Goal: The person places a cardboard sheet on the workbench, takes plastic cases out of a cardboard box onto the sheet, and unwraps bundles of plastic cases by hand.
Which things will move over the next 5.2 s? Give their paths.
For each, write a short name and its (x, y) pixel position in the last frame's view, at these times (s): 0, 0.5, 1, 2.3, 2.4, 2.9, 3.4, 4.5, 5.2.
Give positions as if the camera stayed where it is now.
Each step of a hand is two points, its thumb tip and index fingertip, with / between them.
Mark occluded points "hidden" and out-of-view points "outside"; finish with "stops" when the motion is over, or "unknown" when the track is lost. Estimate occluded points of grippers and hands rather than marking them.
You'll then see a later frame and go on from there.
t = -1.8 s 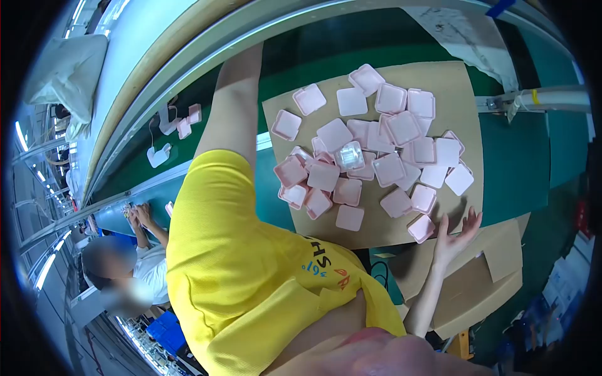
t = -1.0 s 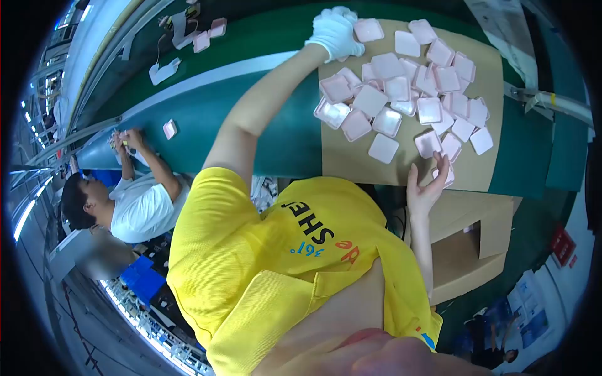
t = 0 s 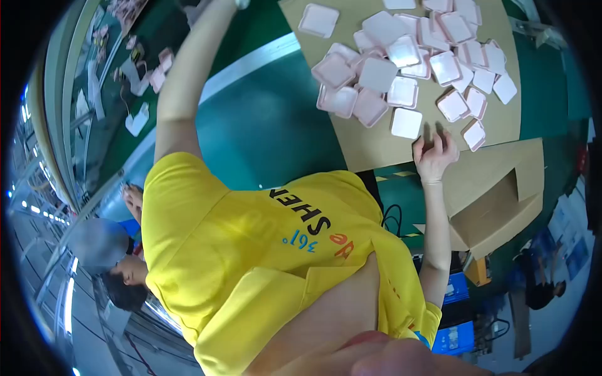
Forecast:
pink square plastic case: (377, 74) (377, 74) (407, 97) (425, 125) (427, 126) (427, 121) (433, 104) stops
pink square plastic case: (333, 71) (337, 50) (328, 38) (328, 38) (328, 38) (328, 38) (328, 38) (328, 38) hidden
pink square plastic case: (474, 135) (474, 135) (474, 135) (474, 135) (474, 135) (474, 135) (474, 135) (506, 90) (491, 112)
left hand: outside (332, 71)/(324, 40) (307, 78)/(290, 53) unknown
right hand: (419, 140)/(432, 129) (352, 127)/(365, 99) (405, 118)/(407, 114) (422, 132)/(438, 132) (423, 134)/(438, 132) (421, 130)/(441, 124) (472, 145)/(497, 143) (508, 109)/(533, 104) (497, 182)/(516, 191)

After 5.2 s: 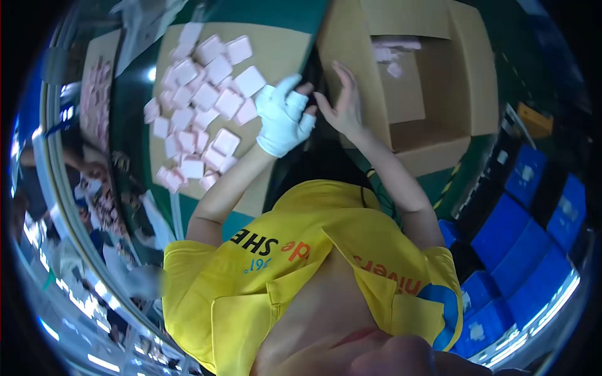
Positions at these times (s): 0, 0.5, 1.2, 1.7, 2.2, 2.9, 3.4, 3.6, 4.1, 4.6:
large cardboard box: (412, 85) (420, 86) (426, 83) (423, 82) (420, 80) (419, 82) (418, 83) (418, 77) (395, 70) (396, 70)
pink square plastic case: hidden hidden hidden (345, 27) hidden hidden (359, 37) (392, 56) (143, 107) hidden
left hand: (311, 108)/(307, 87) (410, 82)/(406, 64) (394, 63)/(392, 51) unknown
right hand: (322, 94)/(342, 67) (418, 138)/(420, 135) (411, 153)/(410, 142) unknown

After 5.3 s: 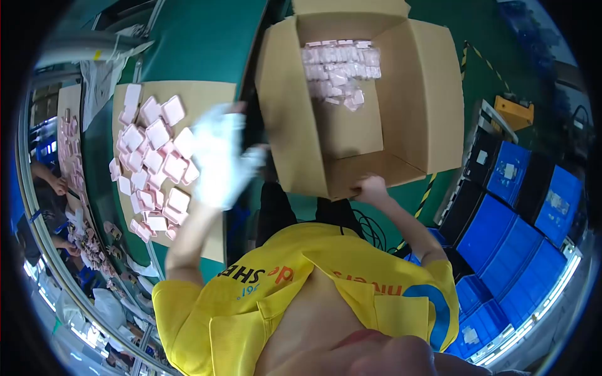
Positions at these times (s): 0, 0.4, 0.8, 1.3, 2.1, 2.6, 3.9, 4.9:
large cardboard box: (357, 103) (187, 306) stops
bunch of wrapped pink cases: (333, 93) (342, 91) (333, 100) (331, 104) (386, 113) (171, 270) (179, 293) (179, 293)
pink case in clear wrapper: hidden hidden hidden hidden hidden hidden (144, 295) (150, 236)
left hand: (255, 148)/(242, 110) (346, 93)/(325, 80) (315, 89)/(304, 101) (321, 84)/(314, 94) (383, 122)/(364, 108) (184, 283)/(168, 276) (141, 312)/(140, 309) (173, 275)/(167, 273)
right hand: (354, 198)/(355, 188) (358, 144)/(359, 129) (340, 75)/(346, 78) (335, 93)/(341, 89) (392, 133)/(395, 118) (197, 269)/(188, 253) (135, 275)/(140, 279) (163, 245)/(142, 237)

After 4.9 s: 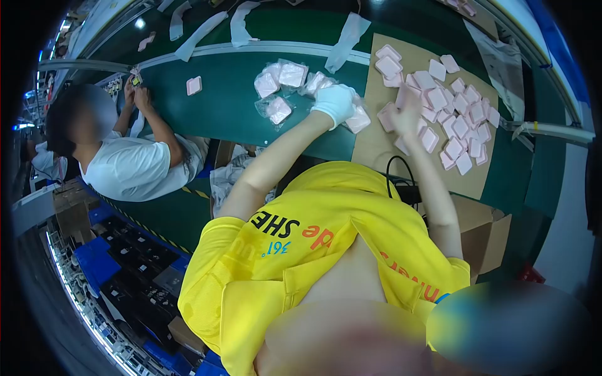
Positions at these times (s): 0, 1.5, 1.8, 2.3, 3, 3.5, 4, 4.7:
small bundle of pink cases: (344, 105) (357, 74) (344, 82) (373, 77) (459, 92) (424, 67) (413, 60) (421, 62)
clear plastic wrapper: hidden hidden hidden (364, 64) (356, 83) (380, 75) (393, 57) (408, 54)
left hand: (356, 107)/(351, 92) (344, 44)/(345, 42) (329, 29)/(329, 32) (354, 31)/(357, 35) (372, 51)/(364, 46) (406, 61)/(397, 55) (394, 36)/(389, 34) (409, 57)/(403, 46)
right hand: (389, 104)/(404, 83) (370, 64)/(356, 62) (368, 63)/(343, 62) (388, 71)/(373, 67) (447, 84)/(459, 80) (414, 72)/(437, 50) (420, 63)/(425, 51) (425, 60)/(426, 55)

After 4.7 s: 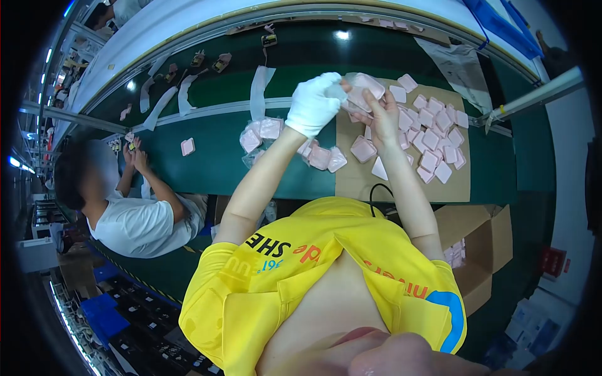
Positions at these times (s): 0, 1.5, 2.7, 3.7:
small bundle of pink cases: (363, 93) (396, 106) (383, 126) hidden
clear plastic wrapper: (350, 89) (379, 102) (239, 257) hidden
left hand: (349, 92)/(342, 84) (384, 78)/(376, 78) (235, 238)/(240, 239) (110, 228)/(74, 192)
right hand: (366, 90)/(369, 85) (409, 99)/(399, 92) (378, 122)/(379, 104) (50, 226)/(50, 179)

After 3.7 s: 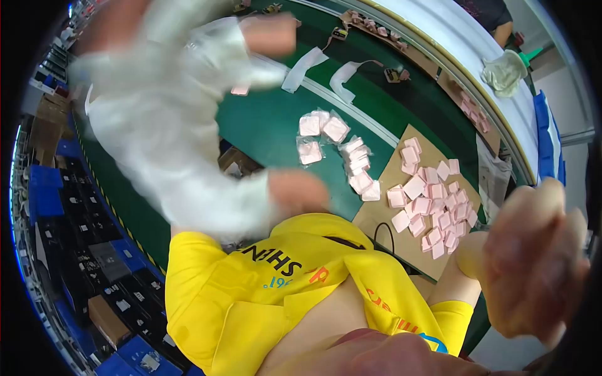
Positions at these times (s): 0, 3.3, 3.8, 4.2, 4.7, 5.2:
pink case in clear wrapper: (360, 182) (360, 182) (360, 182) (365, 174) (433, 174) (440, 168)

